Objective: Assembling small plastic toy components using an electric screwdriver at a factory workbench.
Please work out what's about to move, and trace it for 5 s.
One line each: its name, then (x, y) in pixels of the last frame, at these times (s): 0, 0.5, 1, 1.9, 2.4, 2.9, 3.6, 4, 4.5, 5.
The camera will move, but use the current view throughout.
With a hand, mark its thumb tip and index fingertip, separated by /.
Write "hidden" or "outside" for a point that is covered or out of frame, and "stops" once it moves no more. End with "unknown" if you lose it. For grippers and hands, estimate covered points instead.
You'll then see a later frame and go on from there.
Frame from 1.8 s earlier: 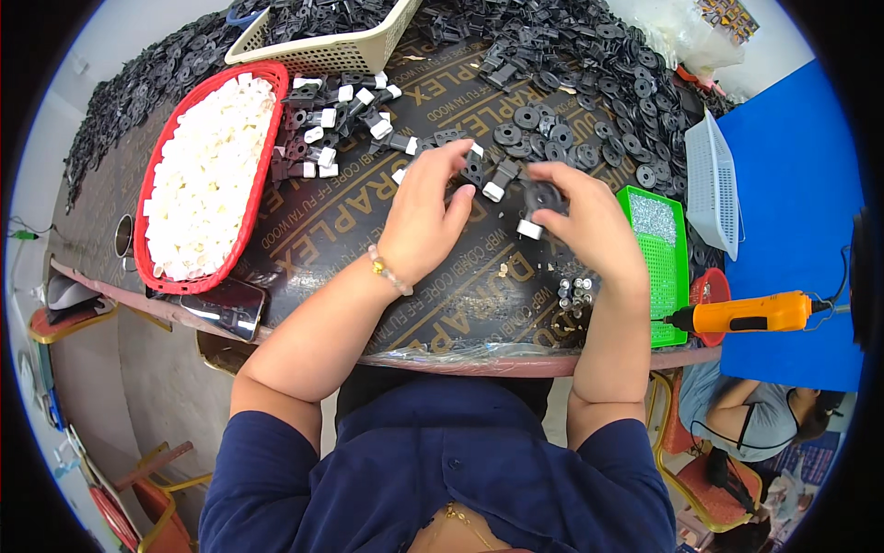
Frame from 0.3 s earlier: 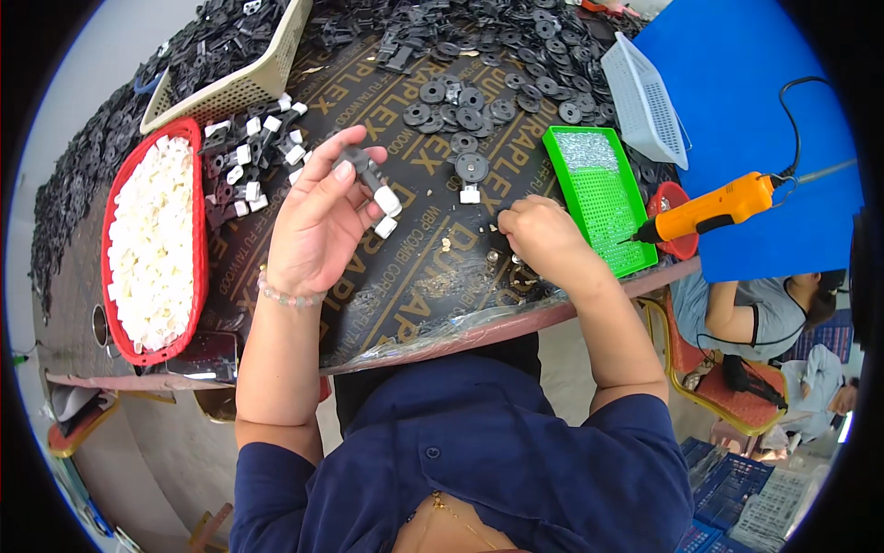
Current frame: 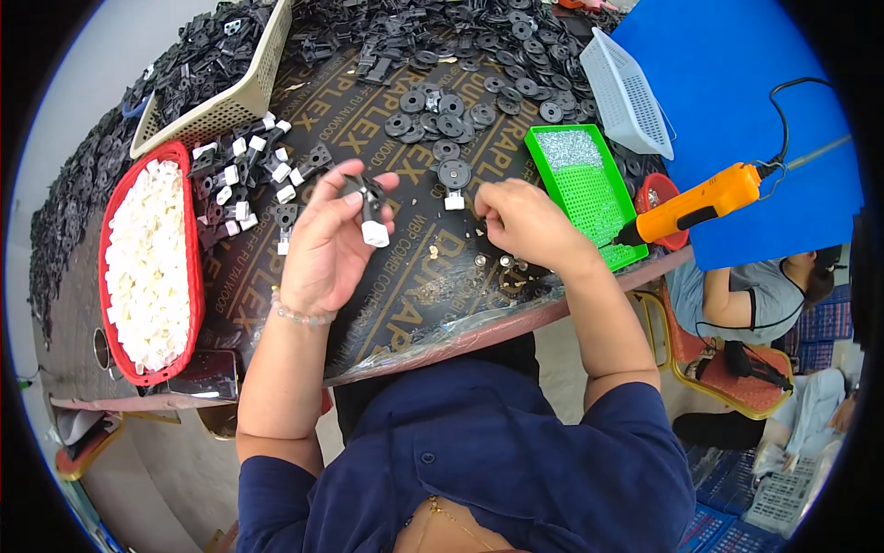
black bracket with white cap: (370, 210) (393, 221) (366, 204) (350, 195) (353, 194) (364, 203) (376, 202) (380, 202) (385, 213) (497, 143)
black plastic disc: hidden hidden hidden hidden hidden (383, 174) (382, 177) (382, 184) (386, 191) (498, 126)
left hand: (356, 197)/(367, 166) (386, 203)/(400, 178) (368, 191)/(370, 174) (359, 181)/(354, 165) (361, 176)/(356, 161) (371, 186)/(365, 167) (357, 187)/(371, 167) (364, 187)/(374, 166) (359, 192)/(373, 168) (304, 196)/(289, 169)
right hand: (493, 220)/(488, 213) (418, 207)/(401, 191) (468, 139)/(458, 125) (452, 140)/(444, 124) (459, 112)/(443, 104) (403, 173)/(396, 145) (400, 199)/(398, 170) (395, 208)/(397, 187) (383, 216)/(380, 169) (492, 138)/(501, 110)

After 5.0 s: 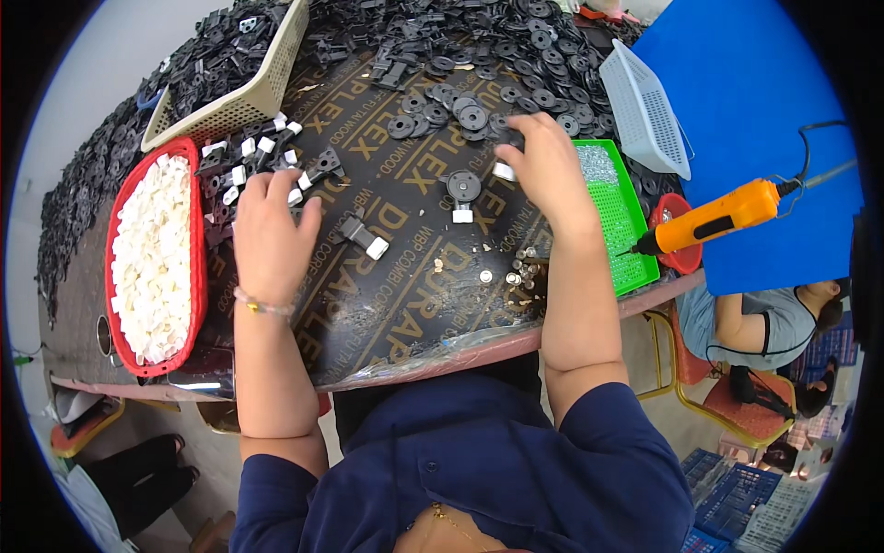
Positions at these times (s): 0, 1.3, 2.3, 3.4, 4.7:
black bracket with white cap: (507, 156) (496, 172) stops
black bracket with white cap: hidden (256, 523) hidden (368, 206) (367, 206)
black plastic disc: (508, 138) (497, 156) stops
left hand: (308, 202)/(294, 174) outside outside (373, 194)/(379, 173) (371, 194)/(374, 176)
right hand: (503, 150)/(513, 121) (493, 285)/(491, 274) (514, 247)/(522, 243) (406, 198)/(406, 192) (468, 124)/(480, 101)

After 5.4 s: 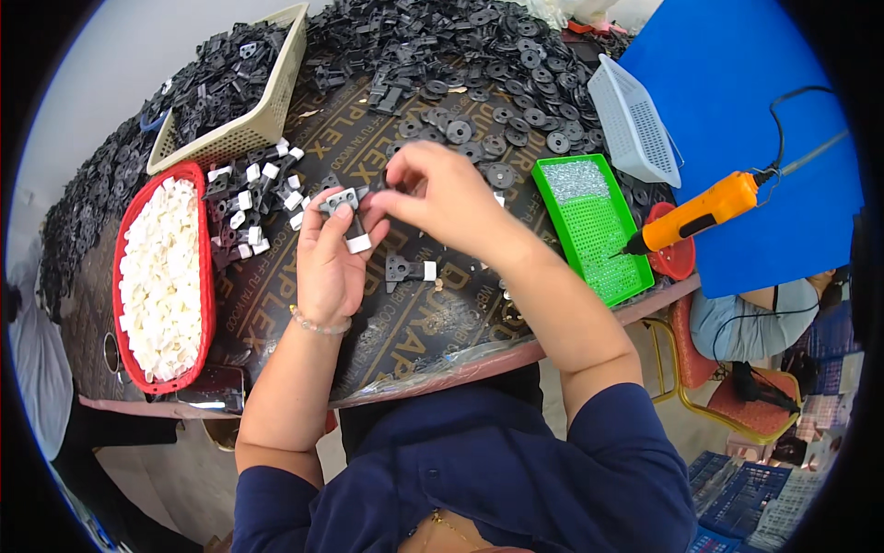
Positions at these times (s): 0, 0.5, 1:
black bracket with white cap: (348, 217) (363, 214) (392, 238)
black plastic disc: (388, 181) (394, 212) (397, 215)
left hand: (345, 208)/(341, 189) (356, 202)/(359, 188) (376, 212)/(392, 194)
right hand: (383, 206)/(399, 182) (411, 234)/(394, 204) (394, 240)/(402, 192)

